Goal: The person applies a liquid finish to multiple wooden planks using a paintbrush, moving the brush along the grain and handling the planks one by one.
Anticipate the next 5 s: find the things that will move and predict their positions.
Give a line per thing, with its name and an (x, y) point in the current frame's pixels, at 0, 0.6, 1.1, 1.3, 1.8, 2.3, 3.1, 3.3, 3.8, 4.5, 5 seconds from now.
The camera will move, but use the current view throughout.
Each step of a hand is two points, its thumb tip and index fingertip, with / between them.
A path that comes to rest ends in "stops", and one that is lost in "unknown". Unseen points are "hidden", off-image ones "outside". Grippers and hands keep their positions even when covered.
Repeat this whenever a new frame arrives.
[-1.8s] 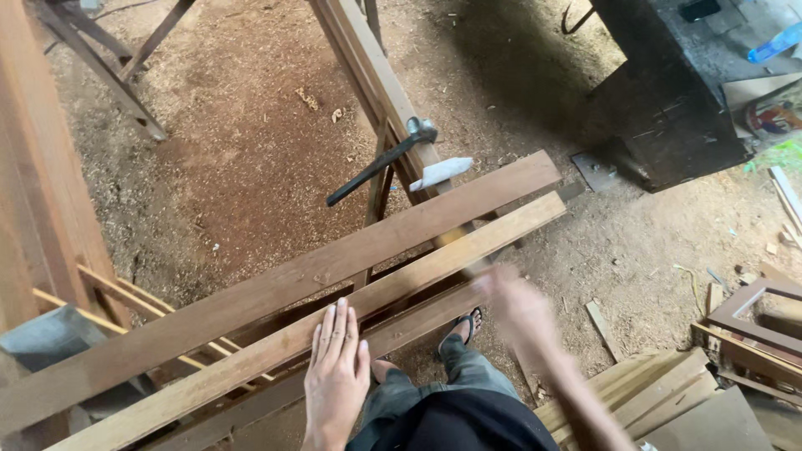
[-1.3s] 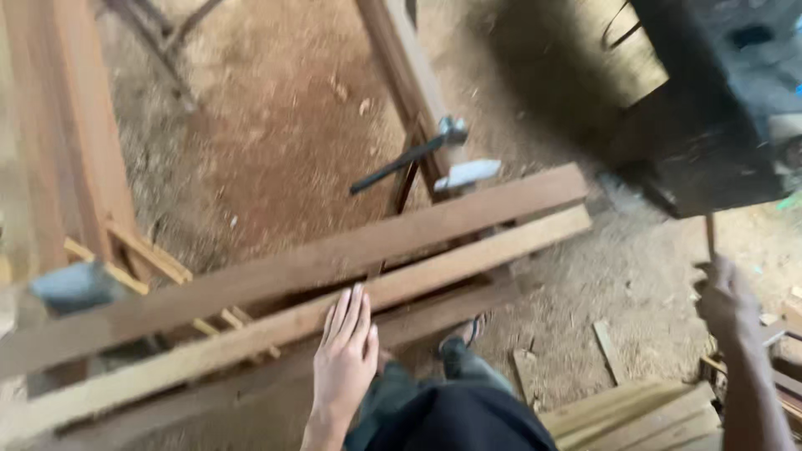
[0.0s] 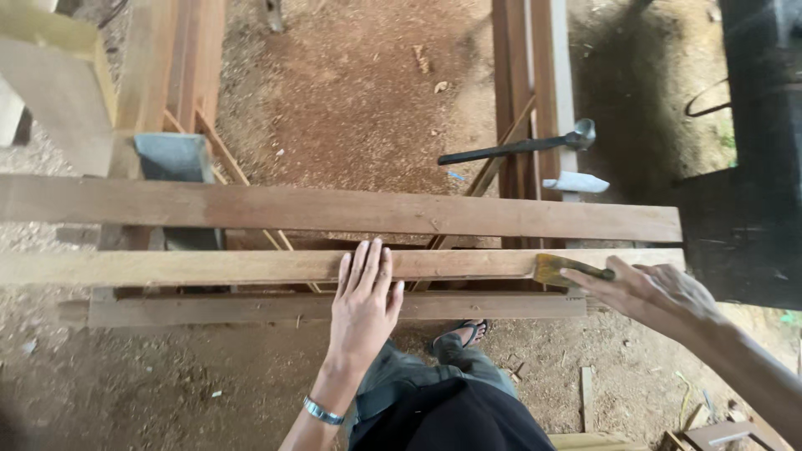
putty knife with yellow-stained blade: (570, 271) (516, 260) (547, 273) (564, 275) (517, 318) (576, 311) (677, 264) (667, 262) (669, 288) (707, 323) (507, 304)
light reddish wooden plank: (313, 267) (313, 267) (313, 267) (313, 267) (313, 267) (313, 267) (376, 260) (373, 256) (377, 261) (378, 298) (378, 298)
left hand: (399, 281)/(386, 250) (396, 281)/(387, 250) (392, 281)/(385, 253) (399, 289)/(388, 258) (370, 301)/(351, 265) (337, 295)/(312, 259) (334, 268)/(321, 230) (346, 278)/(324, 225) (323, 294)/(339, 232) (367, 310)/(362, 276) (476, 337)/(486, 291)
right hand: (631, 285)/(572, 272) (585, 270)/(525, 261) (595, 286)/(544, 277) (583, 294)/(569, 262) (532, 331)/(522, 308) (588, 318)/(577, 298) (646, 273)/(665, 266) (640, 265)/(659, 269) (653, 276)/(646, 297) (693, 313)/(670, 309) (548, 329)/(530, 305)

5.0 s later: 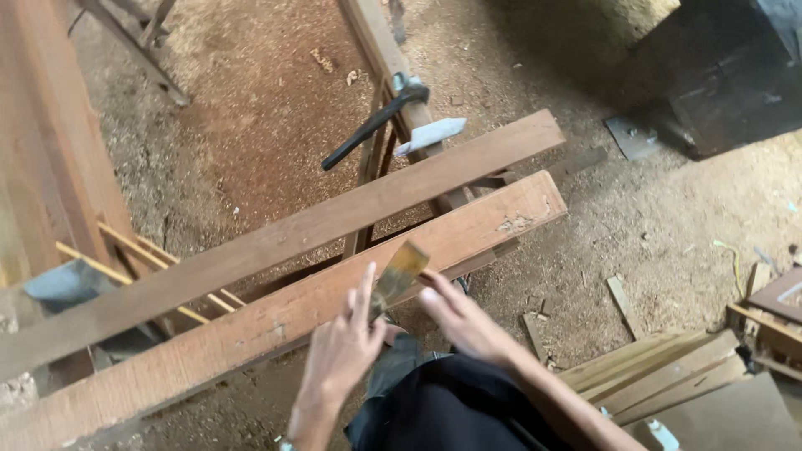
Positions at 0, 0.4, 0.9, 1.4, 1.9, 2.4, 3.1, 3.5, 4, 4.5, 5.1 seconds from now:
putty knife with yellow-stained blade: (393, 281) (379, 291) (380, 289) (443, 273) (454, 263) (434, 272) (458, 275) (544, 218) (434, 270) (485, 208) (473, 254)
left hand: (379, 325)/(373, 276) (350, 323)/(387, 291) (341, 311)/(386, 291) (404, 300)/(447, 276) (419, 290)/(458, 268) (402, 294)/(441, 275) (432, 297)/(468, 275) (522, 235)/(550, 218) (407, 296)/(444, 271) (475, 240)/(487, 215) (476, 321)/(453, 283)
right hand: (433, 290)/(418, 270) (583, 250)/(574, 237) (588, 229)/(549, 219) (587, 229)/(540, 225) (590, 228)/(542, 223) (595, 230)/(547, 222) (638, 318)/(592, 301) (567, 373)/(543, 378) (555, 359)/(536, 362) (570, 326)/(552, 330) (485, 283)/(465, 282)

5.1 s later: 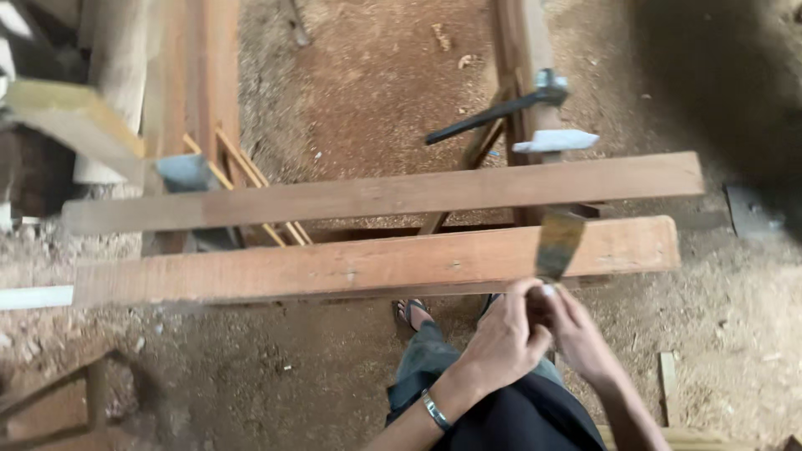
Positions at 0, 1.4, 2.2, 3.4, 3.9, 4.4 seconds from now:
putty knife with yellow-stained blade: (553, 261) (572, 254) (494, 282) (391, 309) (347, 322) (338, 310)
left hand: (539, 324)/(527, 281) (293, 296)/(266, 284) (297, 289)/(266, 274) (153, 345)/(139, 329) (93, 316)/(69, 303) (88, 316)/(62, 303)
right hand: (552, 294)/(529, 287) (612, 247)/(545, 251) (507, 298)/(491, 264) (396, 318)/(414, 332) (346, 333)/(372, 326) (365, 325)/(377, 322)

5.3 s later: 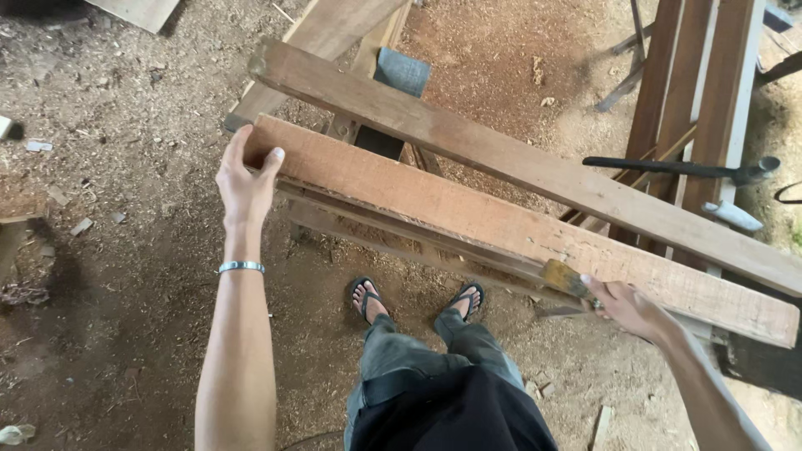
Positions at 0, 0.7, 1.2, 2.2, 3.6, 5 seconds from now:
putty knife with yellow-stained blade: (575, 287) (605, 299) (589, 281) (581, 296) (510, 263) (501, 257)
right hand: (586, 280)/(591, 303) (600, 303)/(617, 305) (587, 295)/(607, 311) (579, 298)/(600, 315) (505, 272)/(530, 294) (484, 258)/(507, 278)

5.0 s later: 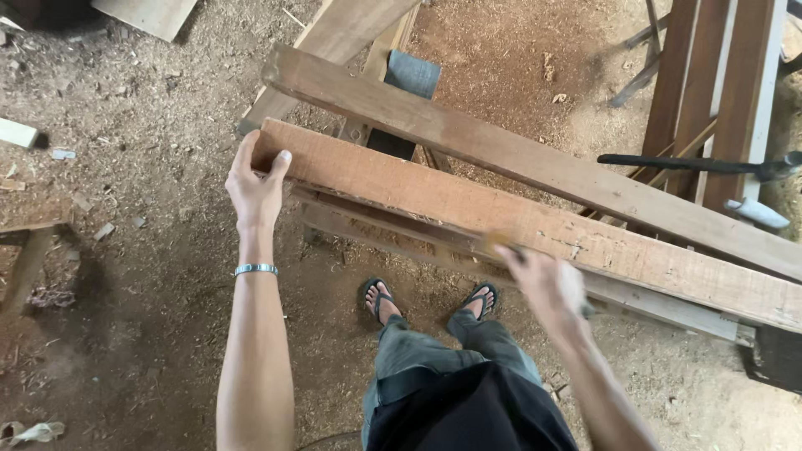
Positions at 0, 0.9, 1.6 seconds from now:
putty knife with yellow-stained blade: (514, 252) (507, 249) (488, 282)
left hand: (286, 155)/(254, 129) (286, 153)/(255, 129) (331, 186)/(312, 180)
right hand: (497, 254)/(519, 274) (488, 249)/(509, 257) (485, 271)/(490, 292)

